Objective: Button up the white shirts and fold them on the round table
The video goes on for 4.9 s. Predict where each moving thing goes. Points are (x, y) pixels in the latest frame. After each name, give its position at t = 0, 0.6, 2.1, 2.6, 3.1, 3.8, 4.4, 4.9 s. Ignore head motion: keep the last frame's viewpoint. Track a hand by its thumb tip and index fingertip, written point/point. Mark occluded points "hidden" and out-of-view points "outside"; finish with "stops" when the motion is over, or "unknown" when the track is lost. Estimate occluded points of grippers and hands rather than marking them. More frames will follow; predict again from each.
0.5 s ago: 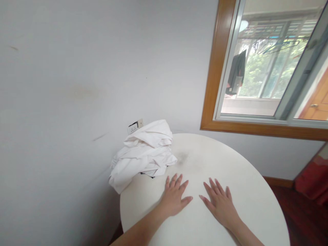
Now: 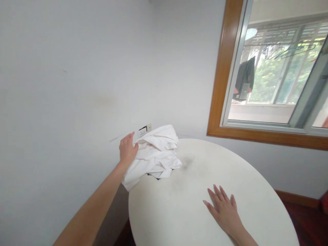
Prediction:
white button-up shirt: (156, 147) (158, 138) (250, 147) (208, 111) (210, 176) (201, 210) (207, 209) (202, 208)
left hand: (137, 143)/(135, 134) (149, 104)/(148, 104) (211, 163)/(212, 147) unknown

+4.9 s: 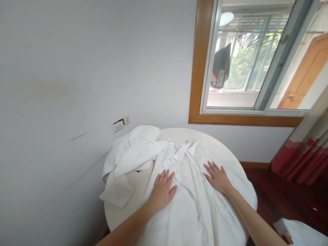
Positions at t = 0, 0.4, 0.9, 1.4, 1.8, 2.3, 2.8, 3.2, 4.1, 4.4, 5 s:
white button-up shirt: (189, 195) (189, 195) (189, 195) (189, 195) (182, 192) (179, 195) (178, 195) (175, 190) (178, 191) (178, 192) (188, 190)
crumpled white shirt: (137, 139) (137, 139) (145, 134) (148, 132) stops
left hand: (176, 187)/(175, 174) (126, 156)/(124, 144) (140, 150)/(138, 139) (143, 144)/(140, 133) (140, 162)/(142, 159) (117, 146)/(118, 146) (168, 151)/(173, 150) (168, 135)/(167, 136) (175, 155)/(172, 154) (178, 151)/(180, 146) (181, 143)/(180, 134)

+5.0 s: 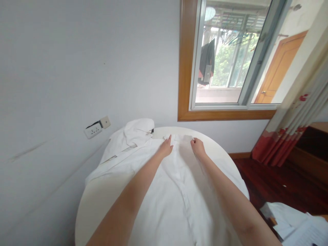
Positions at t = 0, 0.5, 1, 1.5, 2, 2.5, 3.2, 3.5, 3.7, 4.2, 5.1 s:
white button-up shirt: (182, 193) (175, 194) (176, 194) (184, 202) (185, 204) (180, 190) (185, 188) (185, 186) (185, 186) (183, 180) (176, 184)
left hand: (172, 144)/(170, 135) (170, 169)/(169, 160) (170, 174)/(169, 164) (192, 187)/(197, 175) (194, 200)/(199, 186) stops
right hand: (193, 141)/(191, 143) (175, 148)/(176, 150) (168, 148)/(172, 146) (222, 158)/(221, 156) (216, 202)/(211, 195) (225, 176)/(229, 181) (239, 136)/(238, 141) (220, 149)/(223, 146) (224, 147)/(225, 146) (223, 133)/(226, 134) (185, 139)/(186, 135)

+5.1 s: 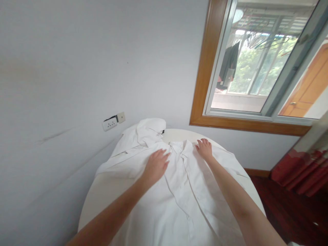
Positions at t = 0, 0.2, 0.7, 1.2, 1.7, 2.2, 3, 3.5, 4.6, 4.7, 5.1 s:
white button-up shirt: (182, 195) (179, 192) (175, 191) (176, 199) (181, 208) (187, 204) (183, 217) (185, 211) (185, 211) (185, 211) (183, 209)
left hand: (168, 162)/(171, 154) (148, 149)/(145, 148) (137, 150)/(136, 147) (123, 177)/(125, 170) (90, 184)/(84, 180) (102, 183)/(106, 177) (73, 155)/(65, 157) (138, 180)/(144, 172) (146, 186)/(146, 173) (145, 186)/(145, 173) (154, 168)/(159, 160)
right hand: (197, 145)/(198, 141) (197, 144)/(199, 147) (196, 145)/(197, 142) (192, 163)/(193, 157) (162, 175)/(159, 172) (116, 229)/(110, 218) (136, 209)/(127, 203) (136, 208)/(143, 188) (151, 187)/(157, 174) (154, 187)/(160, 173) (152, 195)/(156, 179)

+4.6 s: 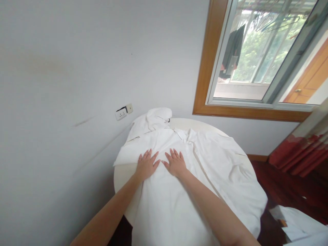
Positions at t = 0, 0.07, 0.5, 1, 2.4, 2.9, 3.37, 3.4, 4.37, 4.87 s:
white button-up shirt: (192, 178) (192, 178) (190, 176) (189, 178) (188, 182) (187, 189) (187, 187) (188, 187) (188, 187) (190, 189)
left hand: (159, 161)/(158, 152) (158, 161)/(157, 152) (164, 148)/(168, 141) (158, 142)/(160, 138) (146, 207)/(133, 234) unknown
right hand: (164, 161)/(167, 152) (166, 161)/(169, 152) (165, 166)/(166, 156) (176, 163)/(176, 157) (194, 173)/(193, 161) (195, 185)/(191, 173) (234, 216)/(231, 207) (235, 217)/(232, 207) (248, 232)/(245, 232) (229, 228)/(224, 225)

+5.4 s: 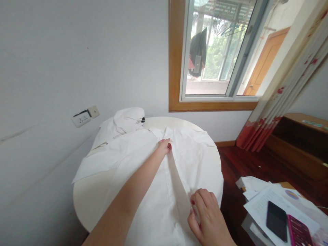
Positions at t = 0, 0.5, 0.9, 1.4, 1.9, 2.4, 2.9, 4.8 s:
white button-up shirt: (164, 183) (166, 181) (165, 181) (165, 180) (167, 190) (169, 190) (171, 193) (162, 169)
left hand: (173, 138)/(171, 137) (163, 142)/(166, 137) (168, 142)/(167, 138) (176, 176)/(175, 175) (183, 223)/(179, 208) (181, 225)/(179, 212) (190, 214)/(188, 215) (128, 137)/(125, 134)
right hand: (196, 210)/(191, 208) (180, 216)/(176, 214) (227, 195)/(225, 187) (225, 215)/(217, 210) (252, 213)/(240, 206) outside/(256, 218) (271, 231)/(265, 220) (184, 134)/(182, 131)

